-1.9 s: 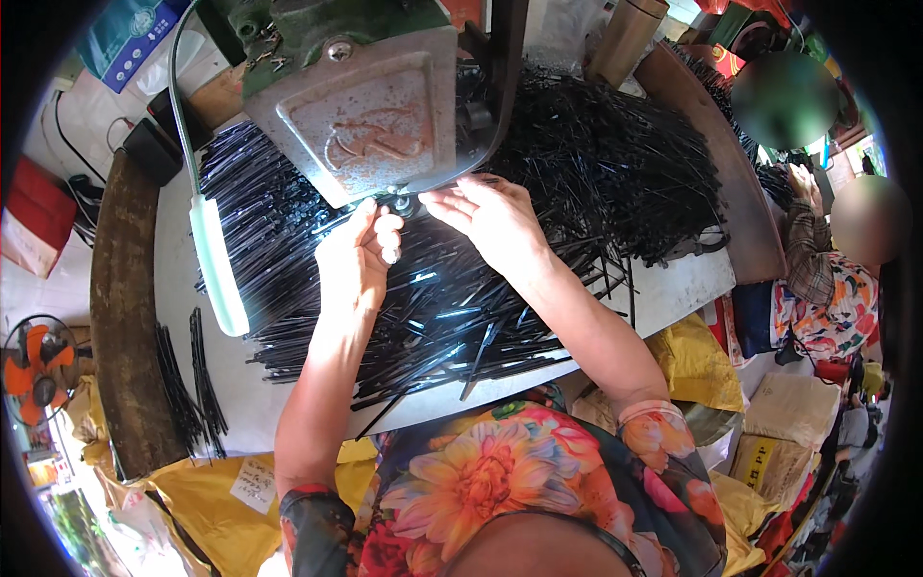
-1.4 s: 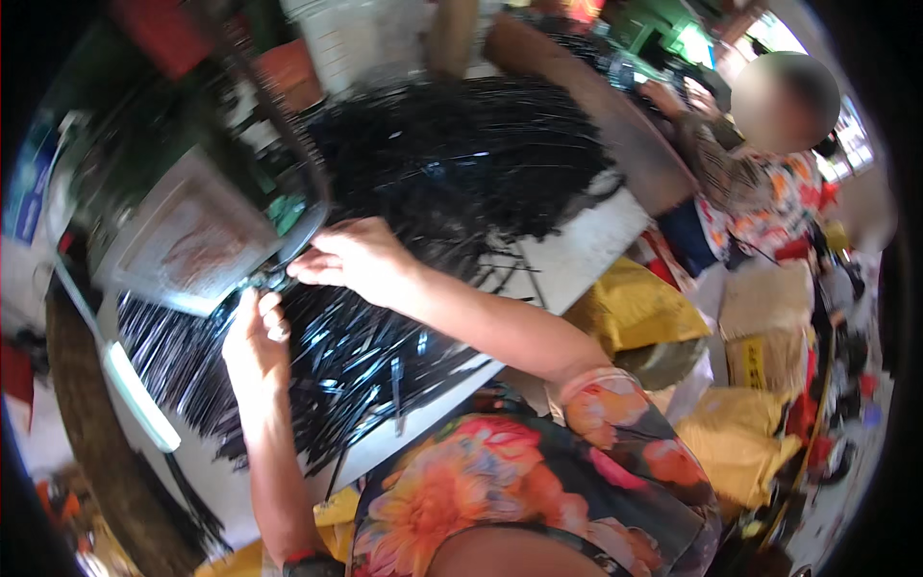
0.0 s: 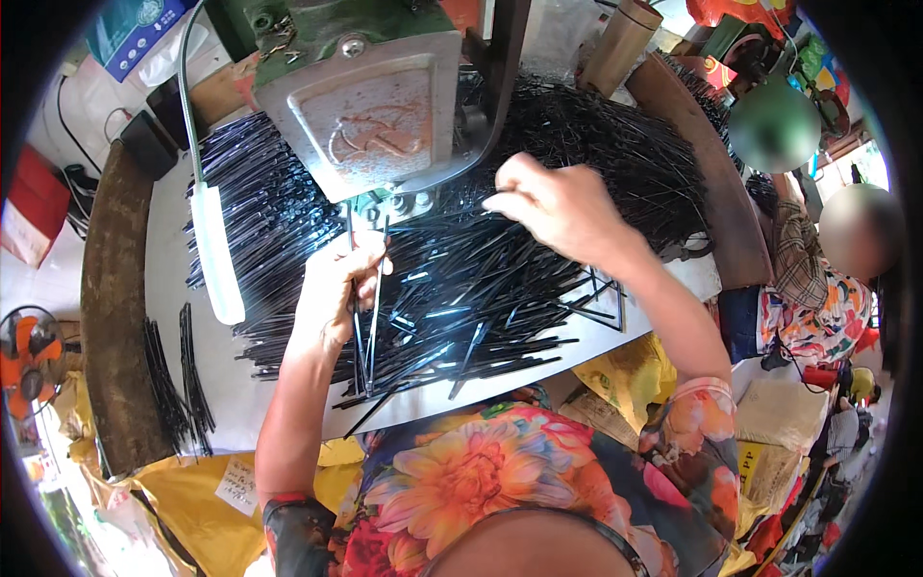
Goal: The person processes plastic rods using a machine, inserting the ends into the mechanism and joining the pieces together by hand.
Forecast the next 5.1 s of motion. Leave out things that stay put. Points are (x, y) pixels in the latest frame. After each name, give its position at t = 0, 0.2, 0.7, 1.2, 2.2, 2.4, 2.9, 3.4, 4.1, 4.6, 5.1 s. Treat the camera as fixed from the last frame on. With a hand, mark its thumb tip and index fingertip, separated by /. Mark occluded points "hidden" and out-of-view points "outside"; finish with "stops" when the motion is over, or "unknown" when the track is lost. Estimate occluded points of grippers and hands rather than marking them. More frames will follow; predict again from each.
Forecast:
hinged black rod assembly: (366, 300) (368, 298) (370, 296) (374, 296) (376, 297) (373, 297) (385, 292) (387, 290) (390, 290) (380, 289) (230, 375)
long thin black rod: (555, 257) (482, 270) (473, 266) (479, 267) (474, 268) (471, 271) (448, 292) (442, 293) (435, 296) (414, 296) (243, 383)
left hand: (376, 245)/(382, 243) (384, 244)/(385, 236) (384, 243)/(382, 221) (387, 241)/(388, 217) (389, 240)/(391, 219) (384, 244)/(388, 232) (395, 235)/(396, 245) (394, 232)/(392, 245) (398, 231)/(398, 238) (387, 228)/(390, 244) (226, 310)/(214, 297)
right hand: (498, 203)/(510, 191) (436, 222)/(433, 217) (419, 208)/(423, 224) (417, 206)/(426, 224) (414, 207)/(417, 224) stops

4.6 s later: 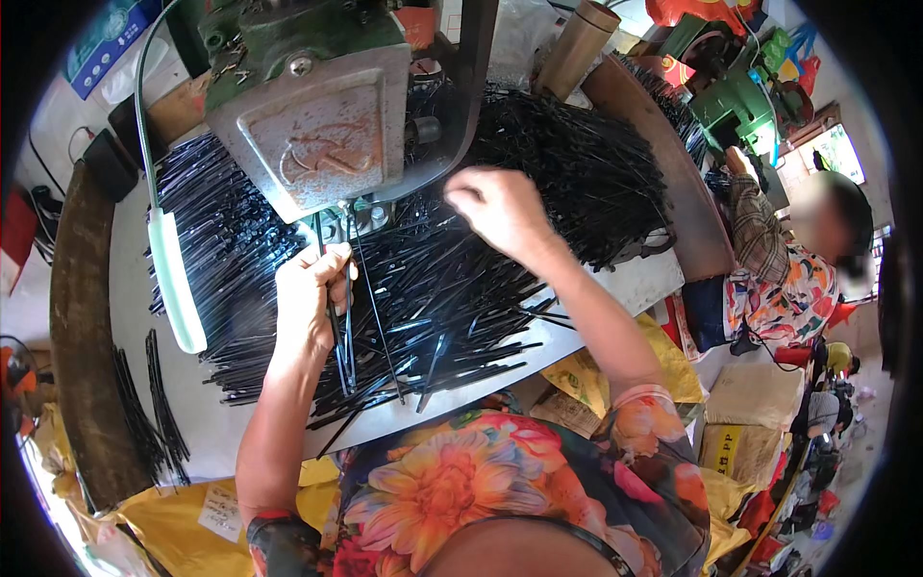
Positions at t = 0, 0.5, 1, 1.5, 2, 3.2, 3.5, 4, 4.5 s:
hinged black rod assembly: (340, 306) (200, 400) (168, 404) (168, 404) (168, 404) (168, 404) (168, 404) hidden hidden
long thin black rod: (375, 310) (213, 407) hidden hidden hidden hidden hidden hidden hidden
short flat black rod: hidden hidden hidden hidden hidden (427, 262) (433, 258) (452, 316) (477, 281)
thin black hooked wire: hidden hidden hidden hidden hidden hidden hidden (504, 246) (532, 237)
left hand: (345, 244)/(348, 260) (192, 334)/(179, 322) (335, 280)/(337, 268) (329, 273)/(327, 269) (354, 337)/(367, 308) (372, 299)/(372, 272) (385, 276)/(385, 268) (417, 362)/(416, 349) (425, 339)/(430, 330)
right hand: (452, 196)/(451, 197) (466, 207)/(465, 200) (479, 198)/(479, 190) (447, 233)/(446, 227) (415, 267)/(412, 260) (473, 252)/(483, 244) (489, 251)/(499, 240) (500, 268)/(494, 272) (510, 264)/(519, 257)

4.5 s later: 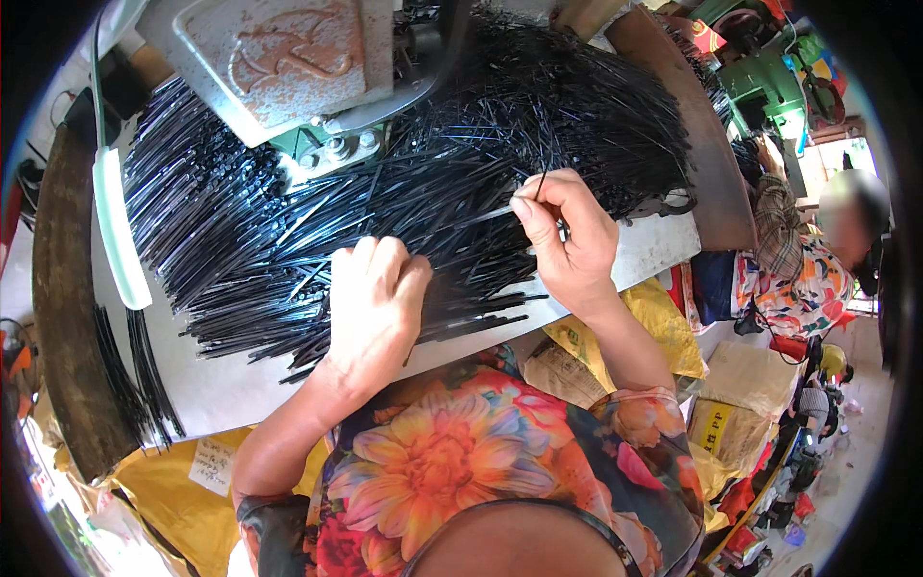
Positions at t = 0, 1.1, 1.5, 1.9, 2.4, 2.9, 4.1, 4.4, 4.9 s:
short flat black rod: (476, 219) (532, 198) (437, 210) (455, 174) (586, 8) outside hidden hidden hidden
thin black hooked wire: (544, 173) (601, 169) (532, 190) (488, 195) (635, 18) outside hidden hidden hidden
thin black hooked wire: hidden hidden hidden hidden hidden hidden hidden (422, 132) (395, 132)
left hand: (414, 283)/(419, 274) (411, 227)/(410, 225) (400, 200)/(395, 200) (424, 202)/(419, 202) (282, 338)/(277, 328) (412, 365)/(375, 312) (353, 287)/(349, 257) (322, 207)/(318, 204) (321, 214)/(316, 221)
right hand: (516, 202)/(527, 195) (580, 176)/(577, 178) (532, 172)/(531, 188) (489, 142)/(479, 152) (667, 5)/(654, 1) outside (548, 34)/(531, 45) (433, 127)/(426, 132) (388, 137)/(387, 144)

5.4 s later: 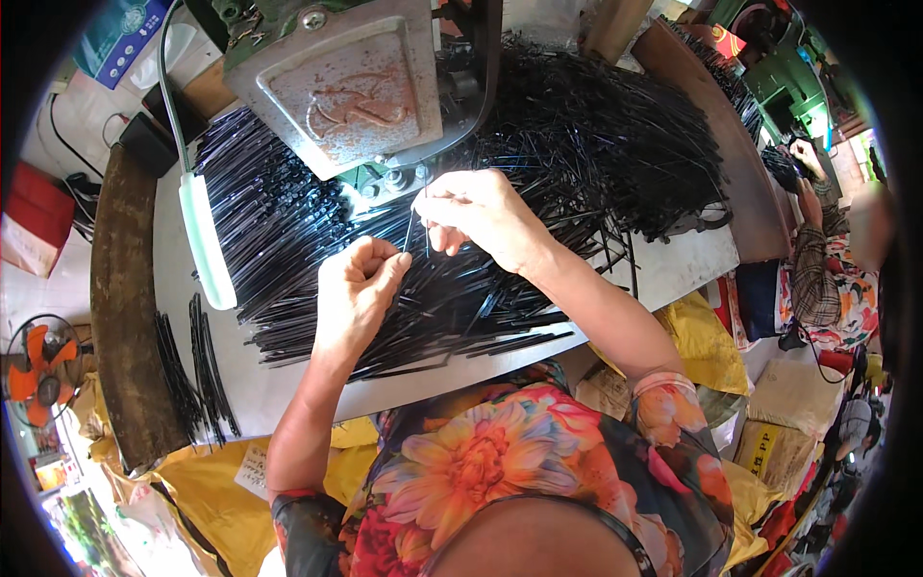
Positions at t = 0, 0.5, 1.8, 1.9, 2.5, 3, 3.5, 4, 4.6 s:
short flat black rod: (410, 231) (350, 232) (382, 190) (384, 188) (387, 184) (443, 202) (472, 228) (453, 225) (436, 209)
thin black hooked wire: (427, 216) (425, 236) (439, 157) (440, 157) (441, 158) (455, 219) (476, 202) hidden hidden
left hand: (406, 256)/(401, 265) (350, 251)/(355, 260) (375, 212)/(376, 195) (375, 211)/(376, 193) (376, 212)/(380, 193) (418, 208)/(422, 212) (305, 279)/(305, 270) (298, 269)/(297, 262) (367, 217)/(367, 192)
right hand: (425, 205)/(423, 217) (436, 212)/(434, 220) (442, 155)/(432, 158) unknown

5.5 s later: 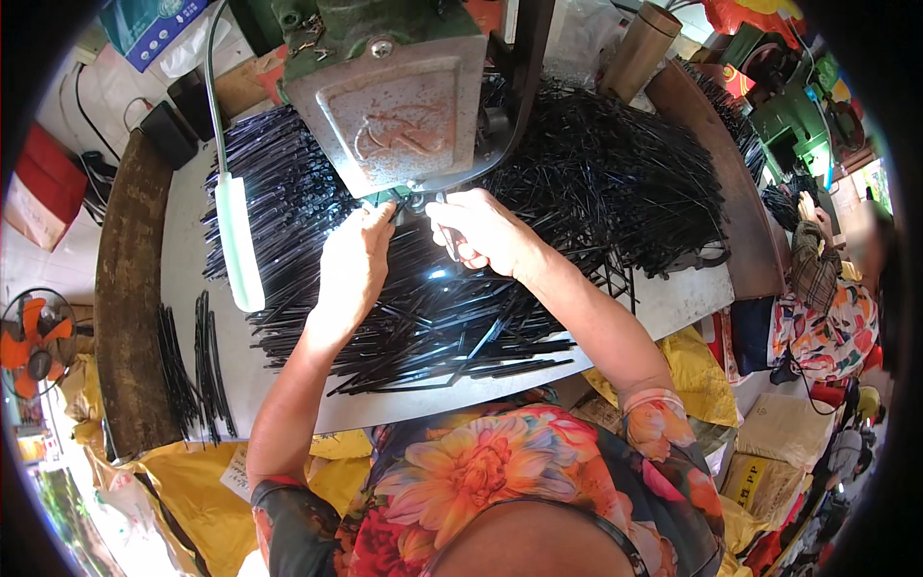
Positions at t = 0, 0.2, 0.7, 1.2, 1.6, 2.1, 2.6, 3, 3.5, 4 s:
short flat black rod: (448, 234) (448, 232) (447, 232) (446, 230) (411, 243) hidden hidden hidden hidden hidden
long black channel rod: (394, 213) (393, 212) (394, 214) (377, 224) (393, 279) (419, 207) (411, 191) (409, 195) (407, 195) (402, 201)
left hand: (389, 228)/(390, 207) (389, 228)/(390, 208) (386, 227)/(391, 206) (364, 243)/(366, 243) (399, 281)/(401, 298) (439, 274)/(433, 259) (377, 192)/(392, 202) (376, 195)/(392, 205) (379, 193)/(398, 206) (376, 207)/(385, 212)
right hand: (431, 209)/(445, 235) (431, 209)/(445, 234) (429, 207)/(442, 233) (426, 207)/(440, 232) (416, 233)/(405, 236) (477, 178)/(466, 186) (481, 171)/(464, 179) (482, 174)/(465, 187) (478, 174)/(463, 187) (472, 178)/(464, 190)

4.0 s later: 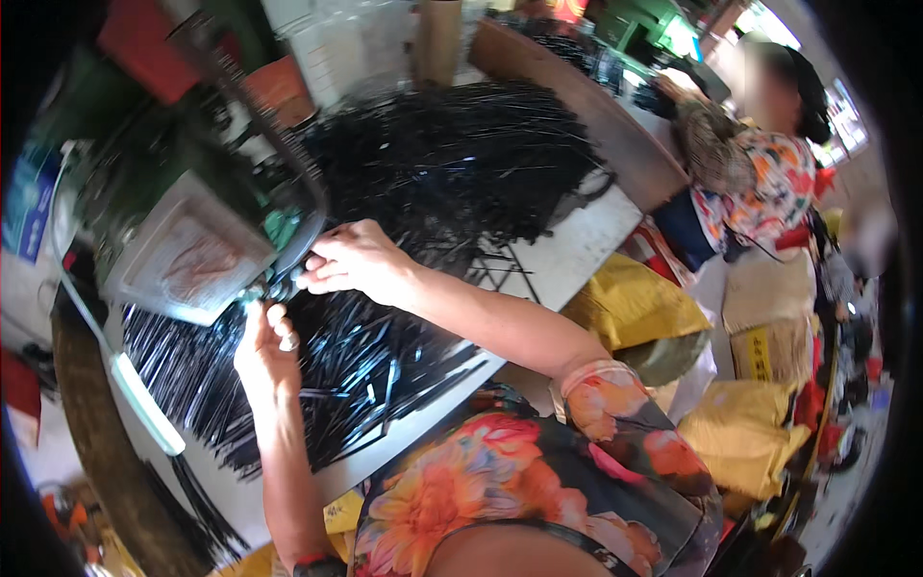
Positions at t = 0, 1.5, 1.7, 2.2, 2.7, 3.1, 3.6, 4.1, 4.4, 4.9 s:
long black channel rod: (274, 288) (305, 373) (305, 374) (298, 378) (298, 378) (297, 376) stops
long thin black rod: hidden hidden (458, 236) (387, 311) (374, 315) (371, 313) (367, 319) (363, 344) (347, 357) (326, 365)
left hand: (257, 302)/(269, 302) (291, 320)/(296, 316) (290, 320)/(295, 315) (287, 328)/(295, 320) (286, 327)/(296, 319) (287, 324)/(295, 316) (289, 323)/(295, 316) (295, 322)/(299, 322) (292, 311)/(295, 316) (285, 309)/(291, 316)
right hand: (320, 240)/(322, 253) (475, 160)/(474, 149) (414, 201)/(398, 193) (318, 295)/(317, 289) (295, 282)/(310, 292) (293, 279)/(312, 292) (292, 284)/(307, 295) (292, 290)/(306, 303) (285, 287)/(296, 305) (307, 279)/(314, 287)

